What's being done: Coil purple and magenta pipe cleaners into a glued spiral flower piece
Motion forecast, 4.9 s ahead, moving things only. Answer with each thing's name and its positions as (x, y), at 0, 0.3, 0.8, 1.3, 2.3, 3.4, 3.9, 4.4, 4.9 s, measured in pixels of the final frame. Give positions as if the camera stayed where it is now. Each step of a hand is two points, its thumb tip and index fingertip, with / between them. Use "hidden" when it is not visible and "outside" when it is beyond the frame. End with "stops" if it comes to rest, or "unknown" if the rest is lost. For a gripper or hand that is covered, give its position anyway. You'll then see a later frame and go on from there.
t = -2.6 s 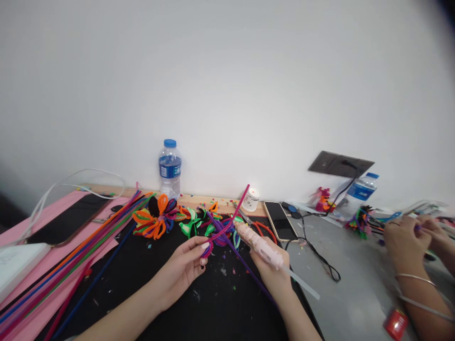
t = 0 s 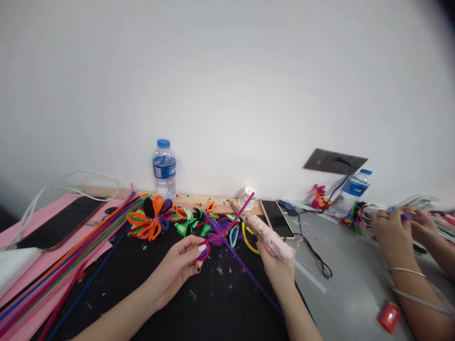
pink hot glue gun: (270, 239) (272, 238) (275, 237) (279, 236) (284, 234) (294, 232) (331, 228) (318, 238) (419, 215)
right hand: (259, 241)/(258, 243) (261, 239)/(258, 235) (262, 238)/(260, 237) (265, 239)/(262, 236) (269, 237)/(267, 234) (278, 233)/(279, 235) (312, 237)/(315, 233) (327, 252)/(326, 246) (320, 226)/(312, 221)

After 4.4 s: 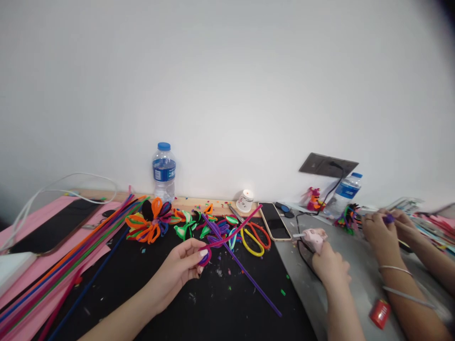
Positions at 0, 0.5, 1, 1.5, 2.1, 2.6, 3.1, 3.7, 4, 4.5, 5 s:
purple and magenta pipe cleaner spiral: (205, 255) (205, 256) (204, 263) (204, 274) (203, 270) (203, 267) (203, 264) (205, 260) (205, 258) stops
pink hot glue gun: (314, 239) (386, 221) stops
left hand: (208, 251)/(206, 251) (209, 251)/(205, 251) (207, 259)/(203, 258) (209, 272)/(205, 268) (209, 266)/(204, 265) (209, 263)/(205, 263) (208, 260)/(205, 258) (209, 255)/(209, 252) (208, 254)/(208, 252) (208, 252)/(209, 248) (208, 251)/(209, 249)
right hand: (322, 252)/(321, 247) (316, 227)/(308, 222) (273, 227)/(270, 240) (227, 267)/(231, 276) (221, 266)/(229, 275) (220, 265)/(227, 274) (218, 262)/(223, 274) (217, 259)/(221, 270) (216, 257)/(220, 267) stops

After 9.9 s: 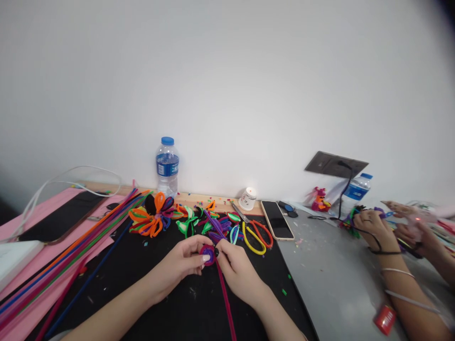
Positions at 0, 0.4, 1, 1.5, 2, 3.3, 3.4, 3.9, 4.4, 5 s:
purple and magenta pipe cleaner spiral: (208, 256) (208, 254) (206, 249) (204, 245) (202, 243) (202, 241) (201, 241) (202, 243) stops
left hand: (213, 257)/(214, 248) (212, 256)/(214, 248) (208, 250)/(209, 240) (206, 246)/(207, 238) stops
right hand: (219, 252)/(221, 263) (220, 251)/(221, 263) (220, 251)/(222, 261) (217, 259)/(218, 264) (221, 253)/(221, 260) (279, 217)/(253, 214) (284, 216)/(261, 213) (275, 221)/(273, 211) (259, 229)/(260, 222) (262, 223)/(256, 222)

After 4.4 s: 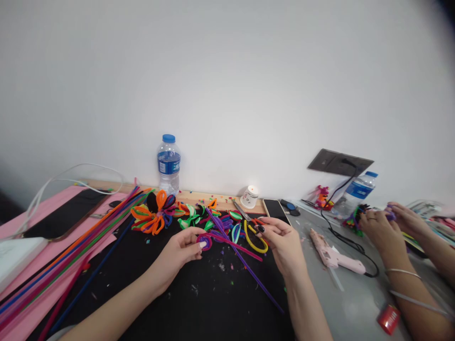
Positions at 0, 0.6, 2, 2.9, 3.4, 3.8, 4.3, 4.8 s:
purple and magenta pipe cleaner spiral: (205, 242) (205, 242) (206, 244) (206, 245) (206, 245) (207, 245) (207, 248) (212, 266)
left hand: (207, 242)/(207, 236) (207, 242)/(207, 235) (208, 244)/(207, 237) (208, 245)/(208, 237) (208, 246)/(208, 238) (208, 245)/(209, 238) (210, 248)/(210, 242) (214, 266)/(217, 259)
right hand: (261, 227)/(262, 220) (264, 221)/(258, 221) (264, 221)/(266, 238) (260, 230)/(255, 215) (259, 225)/(258, 227) (255, 230)/(257, 226) (253, 231)/(248, 230) (231, 263)/(236, 272)

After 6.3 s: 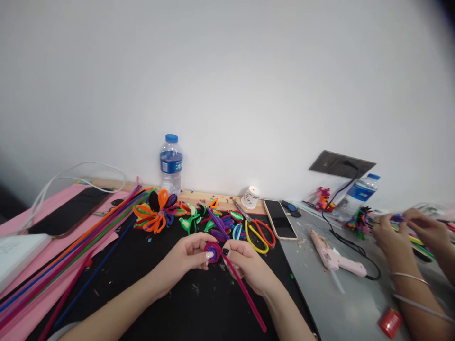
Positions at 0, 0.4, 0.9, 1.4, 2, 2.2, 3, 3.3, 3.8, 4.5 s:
left hand: (214, 255)/(217, 245) (214, 253)/(217, 242) (213, 252)/(216, 245) (215, 252)/(215, 248) (215, 252)/(213, 249) (215, 252)/(212, 249) (213, 249)/(213, 246) (213, 247)/(212, 245) (212, 246)/(211, 244) (210, 245)/(210, 241)

